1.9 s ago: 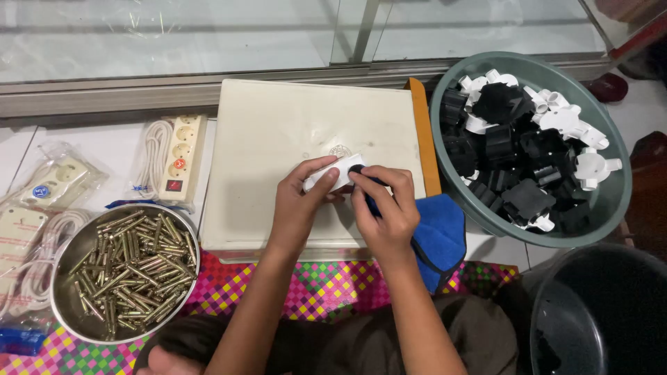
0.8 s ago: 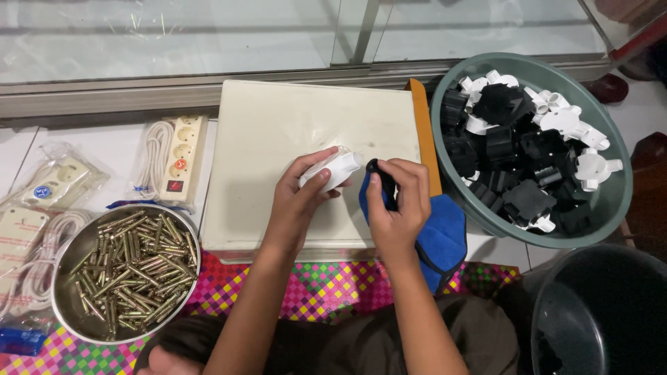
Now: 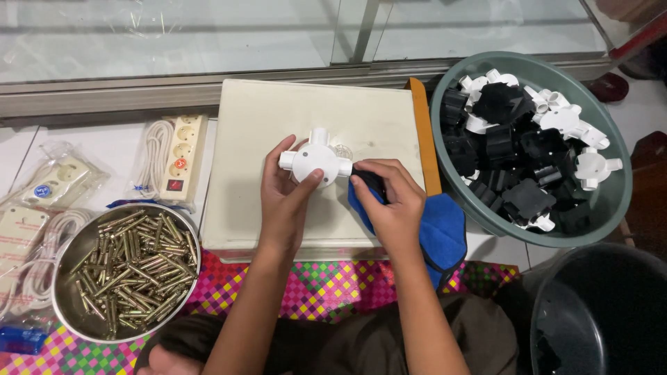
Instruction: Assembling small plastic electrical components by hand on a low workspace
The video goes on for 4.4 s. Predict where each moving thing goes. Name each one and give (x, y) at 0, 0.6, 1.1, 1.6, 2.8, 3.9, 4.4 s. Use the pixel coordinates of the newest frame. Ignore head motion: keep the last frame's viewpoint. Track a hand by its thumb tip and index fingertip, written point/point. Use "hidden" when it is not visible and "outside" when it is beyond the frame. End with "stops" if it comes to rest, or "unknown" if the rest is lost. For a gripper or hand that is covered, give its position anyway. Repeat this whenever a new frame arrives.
white round plastic junction box: (315, 162) (312, 161) (312, 162) (324, 166) (331, 157) (333, 156) (328, 162)
left hand: (321, 171)/(293, 139) (315, 164)/(301, 140) (314, 165)/(300, 145) (326, 174)/(310, 147) (308, 161)/(309, 140) (310, 159)/(308, 129) (320, 169)/(309, 132)
right hand: (351, 175)/(357, 165) (348, 174)/(346, 170) (337, 185)/(342, 167) (346, 182)/(352, 177) (352, 175)/(356, 171) (362, 169)/(362, 161) (362, 177)/(357, 169)

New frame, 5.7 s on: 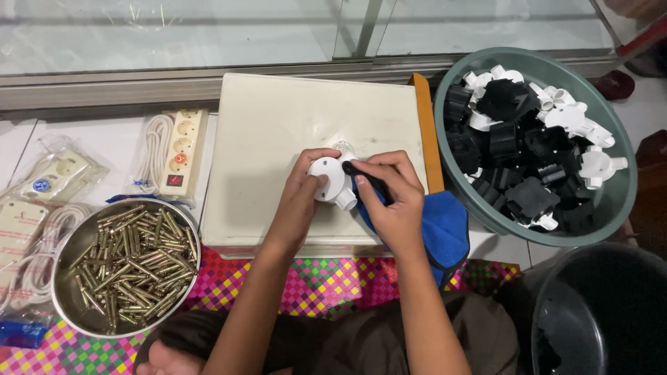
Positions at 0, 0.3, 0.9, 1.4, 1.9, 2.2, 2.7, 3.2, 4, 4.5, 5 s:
left hand: (323, 179)/(337, 153) (326, 167)/(337, 158) (330, 168)/(335, 161) (329, 170)/(335, 163) (322, 167)/(332, 160) (325, 164)/(331, 155) (325, 165)/(331, 156) (324, 166)/(332, 157) (327, 167)/(330, 158) (321, 165)/(326, 157) (328, 169)/(332, 162)
right hand: (358, 176)/(353, 160) (352, 180)/(347, 169) (354, 179)/(350, 169) (352, 182)/(347, 171) (349, 182)/(346, 173) (342, 195)/(337, 189) (347, 190)/(339, 189) (349, 192)/(342, 190) (343, 199)/(337, 195) (346, 190)/(339, 186) (350, 180)/(348, 174)

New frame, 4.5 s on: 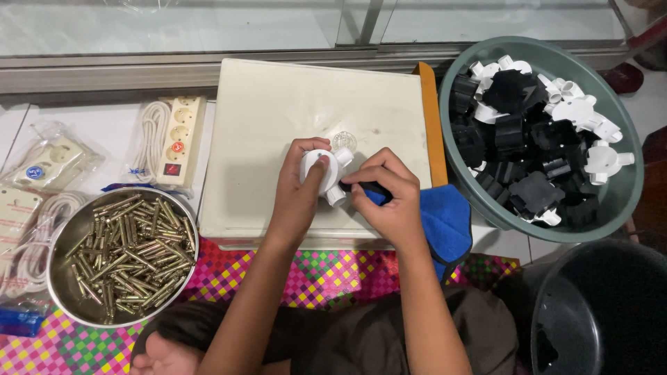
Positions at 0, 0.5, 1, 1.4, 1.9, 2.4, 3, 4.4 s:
left hand: (324, 157)/(329, 149) (331, 161)/(336, 154) (315, 151)/(318, 147) (323, 154)/(320, 150) (318, 151)/(315, 147) (331, 159)/(329, 153) (333, 163)/(331, 152) (334, 167)/(337, 158)
right hand: (349, 183)/(343, 179) (354, 173)/(352, 167) (339, 188)/(336, 184) (338, 189)/(339, 183) (335, 191)/(336, 188) (350, 175)/(350, 169) (355, 168)/(356, 163) (355, 171)/(352, 172)

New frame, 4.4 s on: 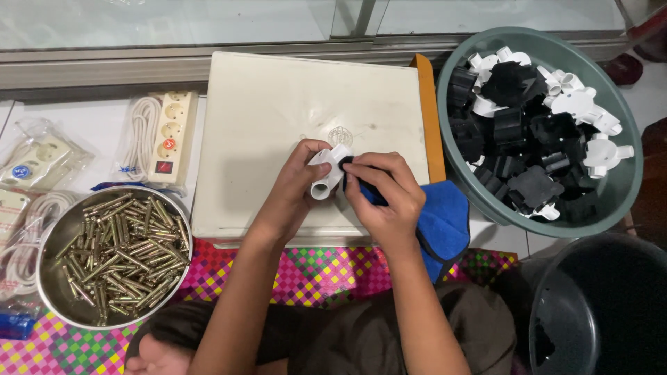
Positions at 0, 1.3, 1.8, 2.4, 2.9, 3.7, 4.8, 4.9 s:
left hand: (328, 164)/(331, 153) (327, 167)/(332, 158) (334, 171)/(335, 157) (347, 177)/(334, 154) (350, 176)/(329, 146) (332, 168)/(320, 141) (335, 162)/(322, 124) (337, 164)/(324, 123)
right hand: (349, 167)/(346, 168) (358, 164)/(355, 165) (353, 170)/(349, 170) (356, 164)/(348, 160) (358, 160)/(361, 156) (361, 156)/(364, 156) (369, 154)/(369, 150) (361, 158)/(360, 153)

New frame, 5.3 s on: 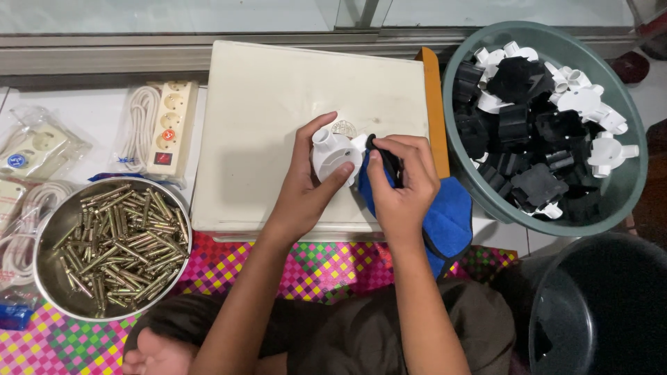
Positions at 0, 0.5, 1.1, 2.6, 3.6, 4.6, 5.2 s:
left hand: (345, 162)/(328, 114) (352, 171)/(331, 143) (354, 174)/(341, 148) (348, 173)/(335, 149) (322, 155)/(327, 139) (351, 174)/(344, 150) (327, 155)/(325, 133)
right hand: (376, 148)/(375, 142) (363, 156)/(366, 152) (362, 153)/(365, 156) (363, 152)/(363, 152) (360, 155)/(357, 155) (371, 148)/(373, 143) (356, 153)/(357, 148)

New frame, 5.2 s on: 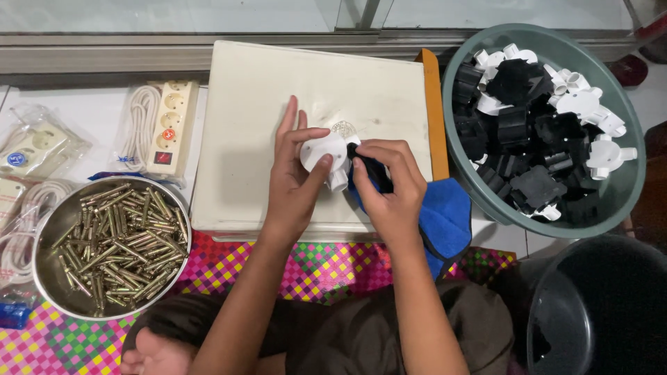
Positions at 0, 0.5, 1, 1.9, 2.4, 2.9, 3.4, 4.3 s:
white round plastic junction box: (327, 157) (335, 160) (323, 158) (320, 158) (326, 157) (334, 153) (336, 152) (340, 153)
left hand: (328, 156)/(326, 133) (340, 164)/(320, 111) (330, 157)/(312, 111) (327, 158)/(305, 107) (332, 160)/(314, 108) (336, 149)/(316, 108) (332, 148)/(329, 120) (335, 145)/(335, 113)
right hand: (357, 154)/(358, 149) (374, 150)/(377, 148) (356, 155)/(357, 154) (350, 160)/(347, 158) (355, 157)/(353, 157) (365, 153)/(366, 147) (364, 155)/(363, 144) (366, 158)/(359, 151)

